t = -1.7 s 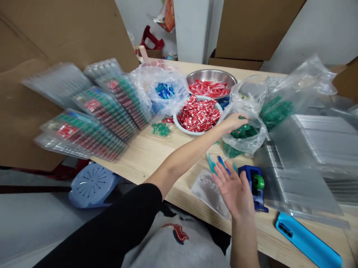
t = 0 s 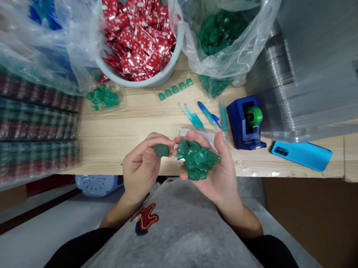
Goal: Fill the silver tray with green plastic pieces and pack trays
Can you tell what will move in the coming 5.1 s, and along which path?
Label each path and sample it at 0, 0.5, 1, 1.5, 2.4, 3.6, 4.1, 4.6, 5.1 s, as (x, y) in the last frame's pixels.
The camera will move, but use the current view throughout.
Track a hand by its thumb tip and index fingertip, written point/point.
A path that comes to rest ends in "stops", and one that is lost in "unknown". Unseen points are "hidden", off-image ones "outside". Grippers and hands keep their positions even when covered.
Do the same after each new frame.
handful of green plastic pieces: (197, 159) (196, 158) (190, 167) (194, 166) (205, 172) (207, 166) (206, 172) (200, 169) (200, 165)
green plastic piece: (161, 150) (165, 145) (176, 156) (181, 160) (186, 173) (185, 141) stops
green plastic piece: hidden hidden hidden hidden hidden hidden (191, 164) (194, 168) (161, 133)
left hand: (149, 148)/(173, 145) (162, 148)/(169, 135) (173, 160)/(177, 144) (174, 164)/(184, 155) (180, 186)/(186, 179) (182, 148)/(187, 145) (192, 171)/(200, 154) (197, 177)/(205, 159) (158, 136)/(160, 126)
right hand: (217, 128)/(188, 134) (215, 128)/(186, 133) (173, 169)/(179, 160) (179, 162)/(182, 162) (191, 166)/(185, 167) (215, 145)/(199, 146) (213, 148)/(192, 149) (218, 141)/(189, 144) (204, 143)/(191, 145)

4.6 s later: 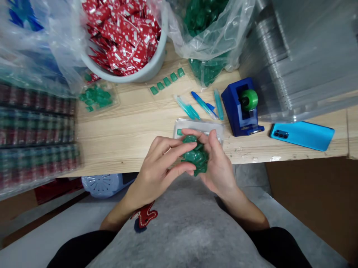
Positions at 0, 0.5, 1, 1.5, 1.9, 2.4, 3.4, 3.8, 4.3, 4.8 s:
handful of green plastic pieces: (196, 156) (197, 152) (196, 153) (184, 155) (192, 160) (195, 163) (197, 160) (208, 165) (210, 155) (208, 159)
green plastic piece: (189, 155) (155, 125) (81, 96) hidden hidden hidden hidden hidden hidden hidden
green plastic piece: hidden hidden hidden hidden (171, 153) (176, 157) (188, 132) (190, 134) stops
left hand: (194, 164)/(199, 144) (152, 128)/(153, 117) (84, 94)/(79, 90) (189, 165)/(195, 150) (173, 161)/(177, 145) (175, 165)/(179, 151) (192, 134)/(192, 130) (192, 140)/(195, 129) (189, 147)/(196, 137) (186, 155)/(188, 156)
right hand: (211, 125)/(183, 132) (198, 130)/(186, 134) (196, 134)/(187, 136) (198, 125)/(176, 136) (189, 145)/(183, 141) (177, 164)/(179, 158) (191, 145)/(190, 139) (203, 148)/(198, 145) (215, 137)/(203, 138) (205, 143)/(200, 139)

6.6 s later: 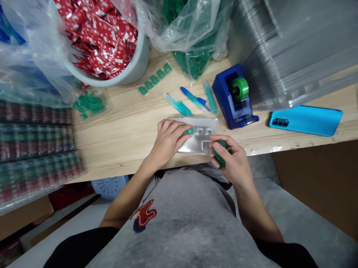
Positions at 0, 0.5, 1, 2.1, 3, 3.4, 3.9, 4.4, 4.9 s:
handful of green plastic pieces: (220, 152) (221, 150) hidden (213, 161) (210, 163) (235, 156) (234, 156) (201, 161) (193, 159)
green plastic piece: hidden hidden hidden (197, 158) (193, 162) (202, 131) stops

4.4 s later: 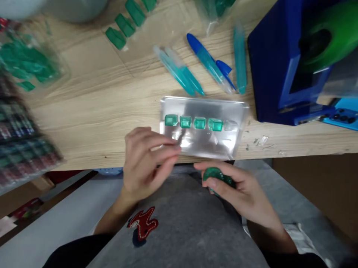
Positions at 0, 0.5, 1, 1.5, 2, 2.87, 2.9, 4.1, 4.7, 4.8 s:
handful of green plastic pieces: (217, 179) (203, 172) (214, 179) (215, 197) (190, 208) (219, 203) (219, 203) (255, 193) (275, 186) (275, 184)
green plastic piece: hidden hidden hidden hidden (183, 196) (198, 191) (198, 192) (228, 191) (238, 133) (237, 132)
left hand: (177, 156)/(183, 154) (202, 128)/(209, 119) (201, 129)/(211, 122) (155, 136)/(160, 114) (184, 200)/(190, 190) (190, 193)/(197, 192) (191, 193)/(197, 193) (218, 192)/(223, 193) (243, 141)/(243, 136) (242, 139)/(241, 133)
right hand: (204, 179)/(194, 166) (188, 174)/(176, 161) (204, 177)/(190, 162) (208, 189)/(193, 177) (184, 193)/(184, 207) (201, 192)/(199, 197) (201, 191)/(200, 197) (236, 181)/(237, 190) (258, 172)/(260, 179) (258, 171)/(259, 178)

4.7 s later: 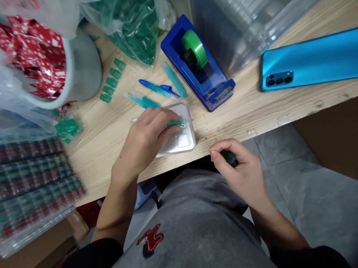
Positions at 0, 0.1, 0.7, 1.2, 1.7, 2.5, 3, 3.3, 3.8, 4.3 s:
handful of green plastic pieces: (229, 158) (228, 156) (221, 157) (208, 158) (212, 159) (205, 167) (157, 184) (164, 178) (177, 168) (173, 171)
clear plastic blister tray: (166, 131) (166, 131) (166, 131) (163, 132) (165, 131) (2, 59) (12, 63) stops
green plastic piece: (136, 133) (136, 133) (136, 133) (136, 133) (139, 130) (72, 106) (12, 85) stops
green plastic piece: (147, 129) (147, 129) (147, 129) (147, 129) (149, 127) outside (10, 73) stops
green plastic piece: (155, 127) (155, 127) (155, 127) (155, 127) (157, 124) outside (6, 60) stops
green plastic piece: (168, 124) (168, 124) (168, 124) (168, 124) (166, 122) outside (6, 45) stops
green plastic piece: (180, 123) (182, 123) (179, 121) (179, 121) (178, 119) outside (6, 29) stops
green plastic piece: hidden hidden hidden hidden hidden hidden hidden (128, 157) (143, 166) (143, 176)
left hand: (182, 127)/(183, 123) (184, 126)/(184, 122) (146, 123)/(144, 109) (153, 152)/(158, 154) (161, 152)/(167, 153) (33, 84)/(37, 77) (150, 169)/(155, 159) (143, 156)/(143, 158) (148, 167)/(153, 169) (155, 180)/(153, 162)
right hand: (212, 151)/(211, 156) (211, 150)/(210, 155) (216, 136)/(216, 141) (203, 136)/(203, 141) (202, 139)/(207, 141) (195, 140)/(192, 142) (146, 154)/(141, 141) (146, 164)/(160, 152) (163, 164)/(158, 157) (153, 166)/(158, 166)

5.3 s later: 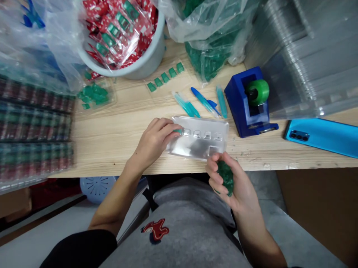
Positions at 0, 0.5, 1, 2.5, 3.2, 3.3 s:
handful of green plastic pieces: (225, 176) (221, 165) (227, 174) (216, 177) (218, 172) (221, 173)
green plastic piece: hidden hidden (200, 169) (197, 170) (190, 135) (187, 132)
left hand: (180, 134)/(181, 128) (206, 178)/(214, 170) (202, 177)/(202, 162) (198, 177)/(198, 166) (190, 140)/(192, 133) (189, 137)/(191, 129)
right hand: (222, 154)/(215, 159) (227, 146)/(222, 146) (221, 160)/(220, 158) (197, 174)/(202, 176) (211, 155)/(208, 152) (213, 155)/(211, 152)

